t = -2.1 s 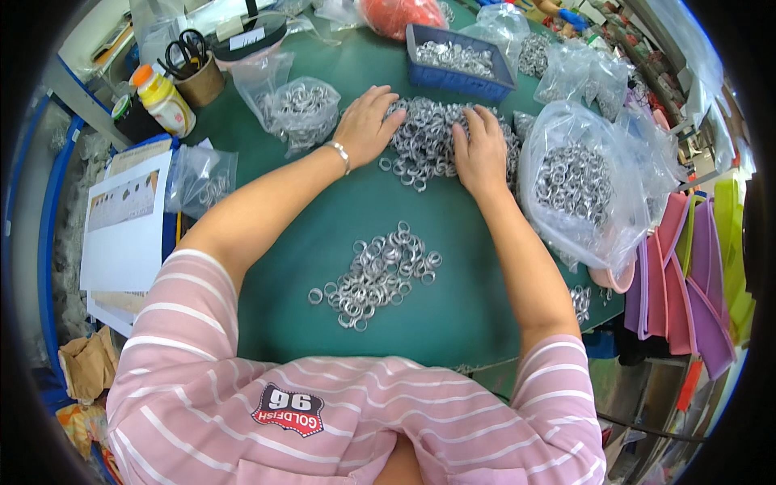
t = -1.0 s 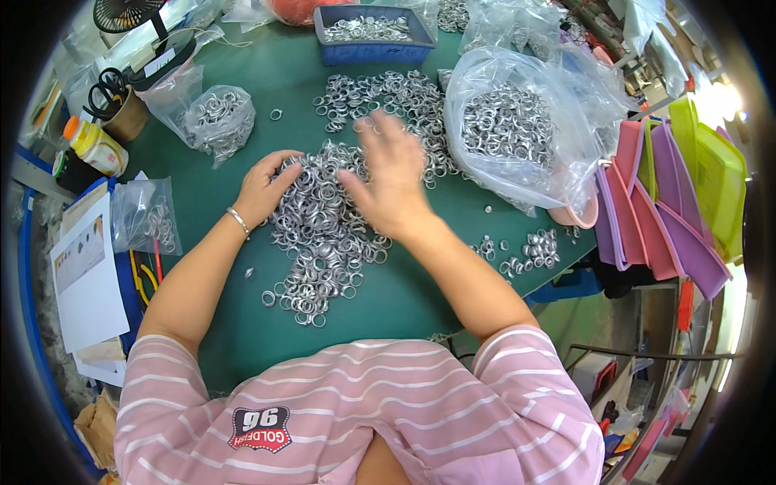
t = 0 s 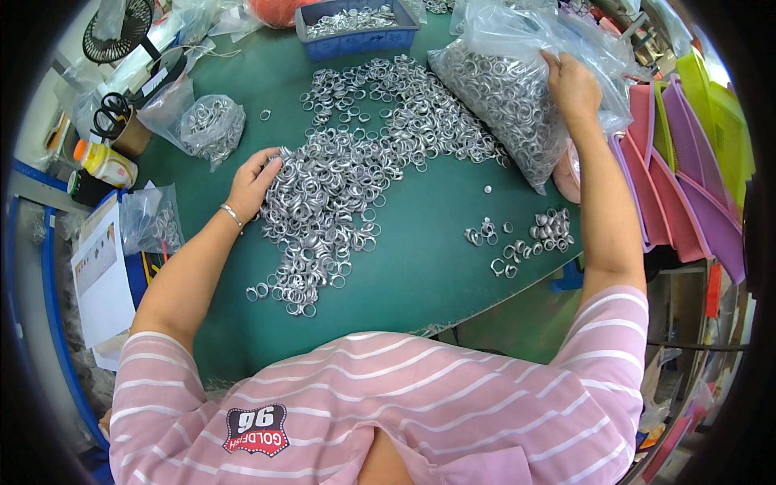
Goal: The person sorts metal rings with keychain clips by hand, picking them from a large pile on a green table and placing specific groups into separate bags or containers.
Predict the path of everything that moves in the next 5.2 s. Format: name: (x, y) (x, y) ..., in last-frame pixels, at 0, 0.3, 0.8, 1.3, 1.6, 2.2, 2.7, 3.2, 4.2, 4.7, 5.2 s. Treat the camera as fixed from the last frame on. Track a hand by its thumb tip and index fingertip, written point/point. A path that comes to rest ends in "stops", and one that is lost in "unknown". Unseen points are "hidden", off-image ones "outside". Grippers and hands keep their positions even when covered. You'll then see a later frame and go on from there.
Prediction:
large heap of silver metal rings: (327, 188) (327, 188) (327, 188) (327, 188) (327, 188) (332, 176) (315, 203) (328, 198) (332, 202) (329, 215) (330, 207)
left hand: (277, 161)/(281, 154) (277, 107)/(283, 99) (337, 78)/(343, 82) (285, 98)/(287, 105) (366, 57)/(372, 59) (396, 106)/(401, 99) (330, 162)/(340, 164) (372, 154)/(378, 150) (412, 151)/(423, 143) (359, 179)/(369, 174) (347, 193)/(353, 186)
right hand: (543, 51)/(558, 67) (541, 57)/(555, 71) (545, 64)/(556, 75) (542, 64)/(553, 74) (540, 64)/(553, 76) (542, 65)/(553, 75) (538, 59)/(550, 69) (490, 72)/(496, 47) (534, 44)/(554, 53) (487, 182)/(474, 167) (430, 166)/(422, 155)

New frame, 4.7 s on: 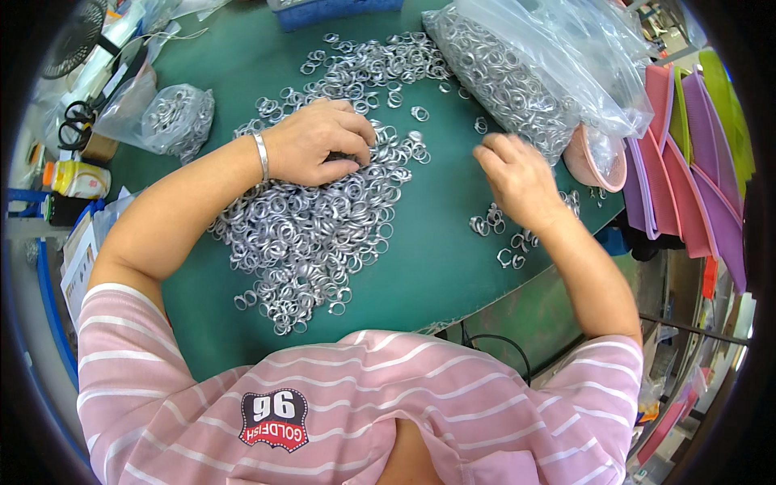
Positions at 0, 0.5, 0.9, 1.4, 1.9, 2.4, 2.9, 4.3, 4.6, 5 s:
large heap of silver metal rings: (315, 212) (315, 203) (315, 203) (315, 203) (309, 197) (293, 204) stops
left hand: (347, 167)/(358, 162) (334, 185)/(341, 178) (326, 182)/(334, 175) (325, 188)/(332, 180) (277, 141)/(279, 122) (288, 161)/(290, 140) (285, 191)/(279, 179) (263, 209)/(258, 206) (245, 216)/(247, 209) (262, 215)/(255, 206)
right hand: (495, 166)/(480, 150) (428, 146)/(419, 133) (456, 176)/(468, 175) (532, 172)/(536, 169) (400, 118)/(408, 98) (357, 152)/(361, 148) (372, 156)/(369, 150) (365, 187)/(371, 170) (357, 199)/(351, 173) (337, 205)/(317, 200)

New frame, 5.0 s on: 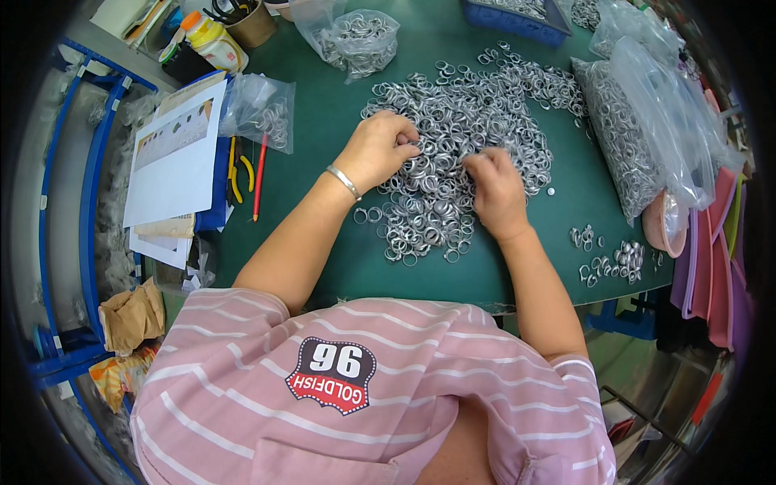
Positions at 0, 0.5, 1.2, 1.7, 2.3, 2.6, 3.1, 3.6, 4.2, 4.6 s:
handful of picked metal rings: hidden hidden hidden (396, 213) (500, 185) (487, 184) (465, 182) (444, 181) (464, 192) (476, 182)
left hand: (415, 151)/(412, 141) (397, 199)/(398, 195) (354, 186)/(382, 170) (357, 188)/(371, 174) (465, 145)/(469, 112) (447, 206)/(466, 166) (405, 200)/(406, 191) (418, 200)/(418, 174) (418, 186)/(424, 165) (441, 204)/(442, 173)
right hand: (481, 173)/(470, 160) (449, 215)/(457, 211) (449, 179)/(435, 164) (394, 218)/(401, 209) (468, 176)/(470, 178) (462, 193)/(472, 160) (459, 171)/(459, 154) (432, 188)/(436, 174) (441, 197)/(449, 186) (458, 176)/(456, 175)

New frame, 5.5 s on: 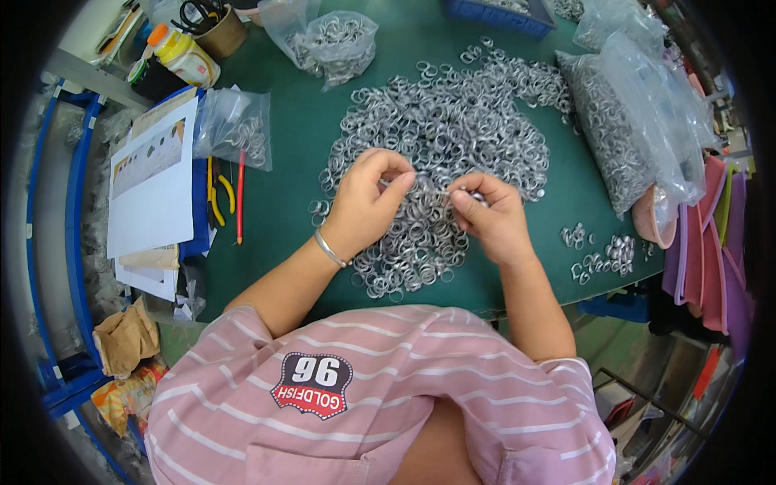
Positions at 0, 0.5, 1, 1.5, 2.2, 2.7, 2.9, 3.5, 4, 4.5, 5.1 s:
handful of picked metal rings: (473, 196) (551, 44) (552, 200) (618, 242) hidden hidden hidden hidden hidden hidden hidden
left hand: (410, 179)/(408, 169) (414, 192)/(410, 162) (399, 188)/(396, 161) (392, 182)/(392, 155) (393, 180)/(392, 154) (389, 176)/(388, 151) unknown
right hand: (451, 196)/(448, 193) outside/(533, 1) (558, 155)/(541, 156) (626, 236)/(626, 236) (596, 258)/(595, 251) (609, 243)/(627, 234) (606, 239)/(622, 235) (607, 239)/(618, 239) stops

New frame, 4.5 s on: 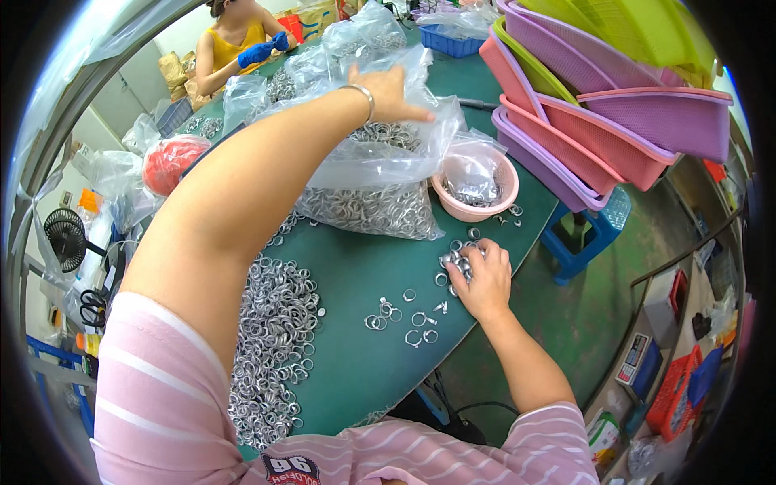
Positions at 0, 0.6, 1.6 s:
large clear plastic bag of metal rings: (370, 172) (342, 180) (330, 190)
left hand: (428, 123)/(394, 73) (329, 185)/(318, 187) (418, 181)/(420, 123)

